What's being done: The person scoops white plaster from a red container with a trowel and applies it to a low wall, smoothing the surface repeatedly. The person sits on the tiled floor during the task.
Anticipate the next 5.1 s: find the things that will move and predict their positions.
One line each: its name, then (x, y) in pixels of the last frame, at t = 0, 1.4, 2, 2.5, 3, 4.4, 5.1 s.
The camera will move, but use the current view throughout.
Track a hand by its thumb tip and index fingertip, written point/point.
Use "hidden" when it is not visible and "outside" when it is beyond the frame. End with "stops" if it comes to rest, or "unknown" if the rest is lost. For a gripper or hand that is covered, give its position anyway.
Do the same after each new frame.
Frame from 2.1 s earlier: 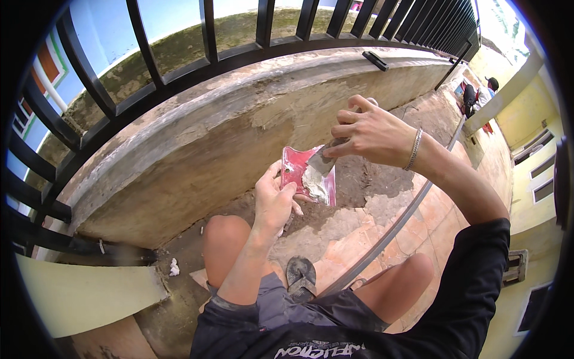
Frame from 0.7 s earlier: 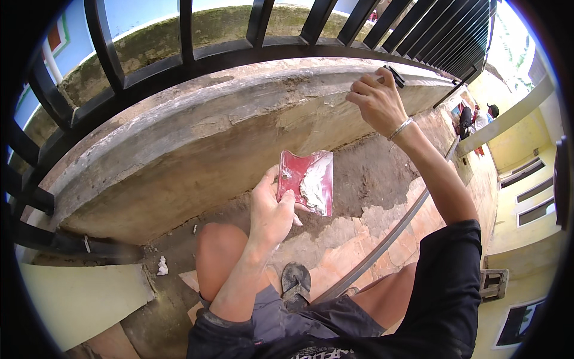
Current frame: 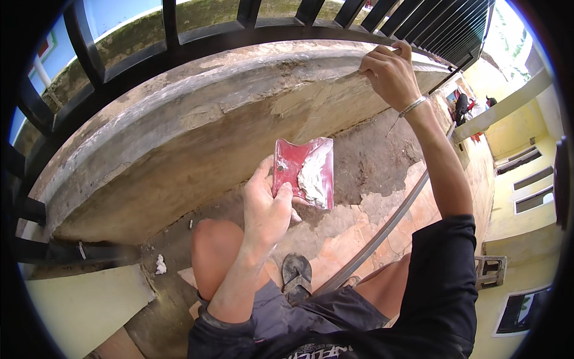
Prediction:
red plastic plaster holder: (304, 172) (305, 170) (307, 173) (316, 175) (314, 174) (287, 155) (299, 158)
small trowel with wooden handle: hidden (362, 81) (335, 109) (336, 105) (369, 65) hidden (359, 80)
left hand: (289, 182)/(283, 156) (290, 183)/(285, 156) (290, 185)/(283, 158) (302, 187)/(293, 160) (298, 186)/(292, 160) (271, 164)/(273, 147) (283, 165)/(282, 145)
right hand: (359, 66)/(356, 74) (360, 86)/(361, 88) (345, 99)/(341, 103) (350, 94)/(348, 99) (374, 63)/(372, 67) (385, 66)/(380, 68) (375, 72)/(371, 74)

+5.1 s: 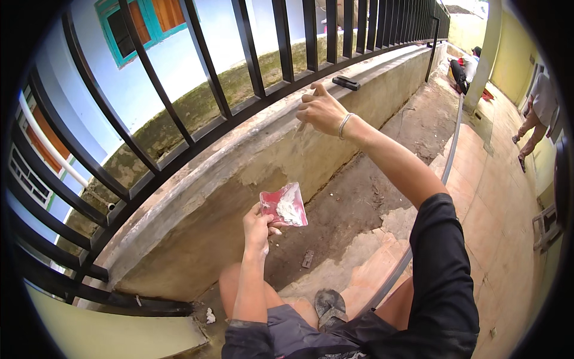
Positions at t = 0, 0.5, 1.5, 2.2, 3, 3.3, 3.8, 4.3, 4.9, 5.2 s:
red plastic plaster holder: (283, 206) (286, 205) (286, 203) (280, 204) (278, 206) (287, 207) (366, 210) (394, 202) (279, 320) (288, 308)
small trowel with wooden handle: (303, 124) hidden hidden (302, 171) (298, 119) (312, 90) (442, 176) (409, 165) (349, 288) (317, 291)
left hand: (270, 215)/(269, 200) (273, 214)/(272, 199) (274, 213)/(274, 197) (267, 214)/(266, 198) (265, 217)/(264, 202) (274, 217)/(273, 203) (355, 216)/(357, 208) (382, 218)/(381, 207) (278, 332)/(271, 318) (285, 324)/(273, 308)
right hand: (312, 109)/(311, 113) (318, 94)/(315, 98) (322, 146)/(318, 147) (310, 162)/(307, 165) (300, 114)/(303, 120) (324, 86)/(322, 91) (441, 175)/(443, 173) (410, 170)/(403, 164) (360, 289)/(345, 284) (333, 290)/(320, 287)

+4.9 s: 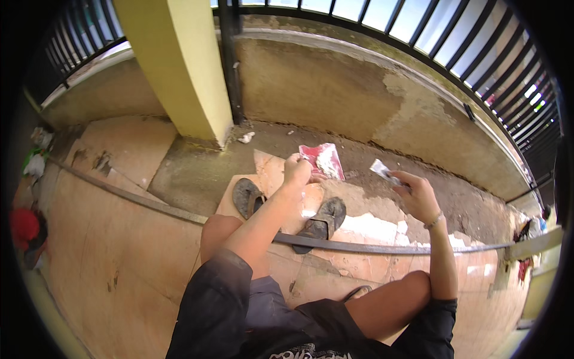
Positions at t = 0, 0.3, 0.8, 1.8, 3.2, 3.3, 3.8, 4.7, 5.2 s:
red plastic plaster holder: (322, 162) (335, 161) (331, 163) (318, 146) (312, 134) (310, 134) (305, 134) (303, 135) (298, 137)
small trowel with wooden handle: (393, 180) (374, 161) (361, 160) (370, 163) (366, 140) (374, 141) (368, 131) (361, 124) (359, 131)
left hand: (312, 167)/(316, 157) (322, 168)/(323, 154) (317, 163)/(322, 151) (305, 149)/(309, 141) (303, 137)/(304, 129) (301, 138)/(302, 130) (297, 140)/(297, 131) (296, 141)/(295, 130) (290, 141)/(289, 130)
right hand: (399, 186)/(394, 174) (385, 169)/(377, 162) (369, 159)/(360, 161) (370, 166)/(372, 158) (366, 135)/(370, 138) (370, 135)/(374, 138) (364, 129)/(369, 129) (367, 124)/(364, 127) (363, 129)/(358, 131)

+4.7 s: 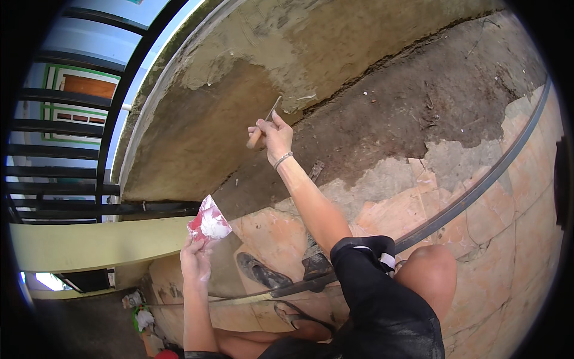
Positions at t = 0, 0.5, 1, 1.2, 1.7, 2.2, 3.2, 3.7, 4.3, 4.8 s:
red plastic plaster holder: (209, 222) (211, 224) (207, 227) (208, 225) (205, 223) (197, 226) (192, 231) (186, 240) (189, 230) (187, 234)
small trowel with wooden handle: (265, 121) (271, 130) (268, 108) (259, 118) (308, 110) (280, 112) (240, 118) (271, 111) (238, 98) (249, 97)
left hand: (203, 242)/(201, 225) (203, 242)/(199, 228) (200, 246)/(197, 231) (201, 244)/(198, 230) (199, 243)/(196, 228) (191, 247)/(187, 232) (186, 252)/(181, 236) (181, 262)/(178, 245) (184, 251)/(180, 235) (183, 256)/(179, 239)
right hand: (266, 118)/(277, 113) (267, 128)/(276, 125) (262, 108)/(273, 101) (256, 107)/(265, 103) (298, 108)/(307, 107) (275, 115)/(281, 107) (238, 115)/(255, 107) (268, 105)/(276, 103) (232, 98)/(254, 87) (251, 93)/(252, 88)

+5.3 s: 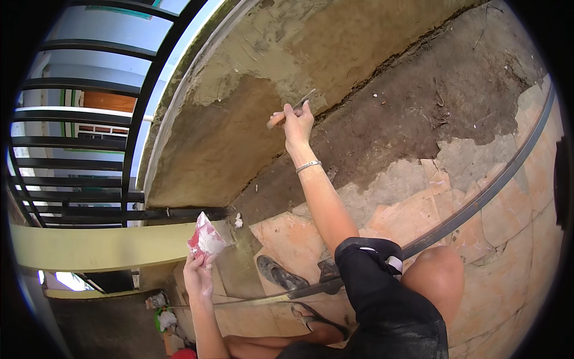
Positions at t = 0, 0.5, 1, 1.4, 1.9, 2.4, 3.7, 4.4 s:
red plastic plaster holder: (206, 240) (209, 236) (214, 239) (212, 240) (210, 237) (212, 234) (196, 243) (196, 247)
small trowel with wooden handle: (294, 108) (286, 99) (272, 111) (262, 109) (237, 107) (269, 95) (221, 98) (244, 98)
left hand: (201, 257)/(198, 243) (204, 254)/(201, 239) (209, 258)/(207, 242) (208, 259)/(205, 243) (205, 258)/(201, 243) (207, 254)/(204, 238) (195, 264)/(190, 247) (194, 269)/(190, 252)
right hand: (284, 103)/(302, 98) (281, 101)/(284, 99) (271, 112)/(268, 108) (258, 105)/(269, 97) (230, 104)/(253, 96) (256, 92)/(264, 90) (207, 102)/(237, 88) (232, 97)/(250, 89)

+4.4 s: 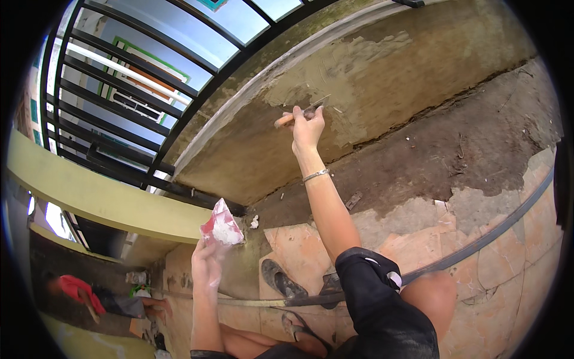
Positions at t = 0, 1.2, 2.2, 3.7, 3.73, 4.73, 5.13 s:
red plastic plaster holder: (222, 225) (220, 226) (225, 225) (353, 175) (358, 174) (467, 151) (456, 136)
small trowel with wooden handle: (304, 110) (268, 109) (253, 144) (509, 321) (513, 313) (489, 143) (491, 123)
left hand: (213, 245)/(213, 229) (211, 248)/(210, 229) (220, 245)/(219, 228) (336, 202)/(337, 182) (341, 201)/(340, 182) (459, 156)/(454, 143) (451, 145)/(445, 137)
right hand: (296, 106)/(310, 104) (262, 106)/(285, 95) (251, 149)/(261, 129) unknown

